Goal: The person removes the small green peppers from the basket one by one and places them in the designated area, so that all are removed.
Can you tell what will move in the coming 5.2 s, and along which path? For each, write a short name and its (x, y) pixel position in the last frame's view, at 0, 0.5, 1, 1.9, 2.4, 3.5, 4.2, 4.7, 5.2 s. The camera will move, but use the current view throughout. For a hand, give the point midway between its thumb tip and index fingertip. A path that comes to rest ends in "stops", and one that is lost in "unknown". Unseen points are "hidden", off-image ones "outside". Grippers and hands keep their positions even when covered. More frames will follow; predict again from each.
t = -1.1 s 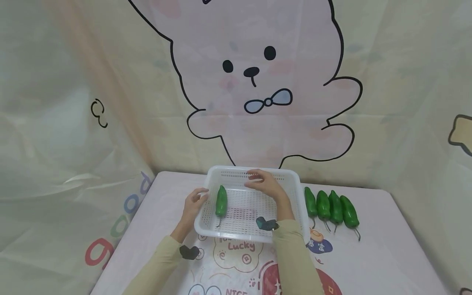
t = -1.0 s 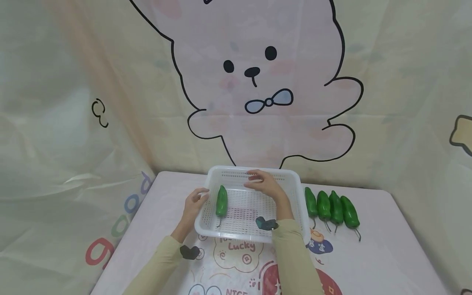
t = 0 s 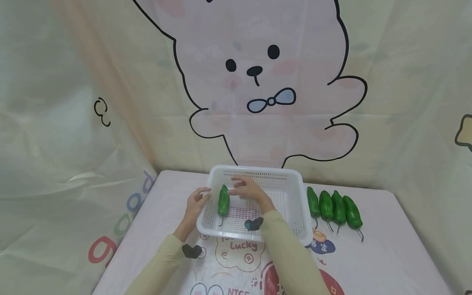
small green pepper: (223, 202) (223, 202) (223, 202) (222, 206) (221, 198) (227, 183) (235, 184) (245, 186) (258, 185)
right hand: (233, 186) (227, 191) (225, 193) (222, 195) (224, 187) (231, 171) (238, 170) (248, 172) (260, 172)

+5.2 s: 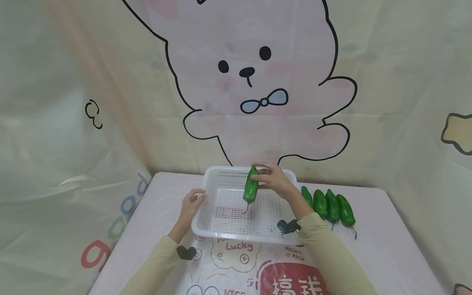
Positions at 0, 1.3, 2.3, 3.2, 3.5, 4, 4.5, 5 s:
small green pepper: (251, 185) (299, 192) (348, 206) (365, 211) (365, 214) (361, 215) stops
right hand: (254, 172) (305, 178) (355, 192) (369, 198) (368, 201) (364, 202) stops

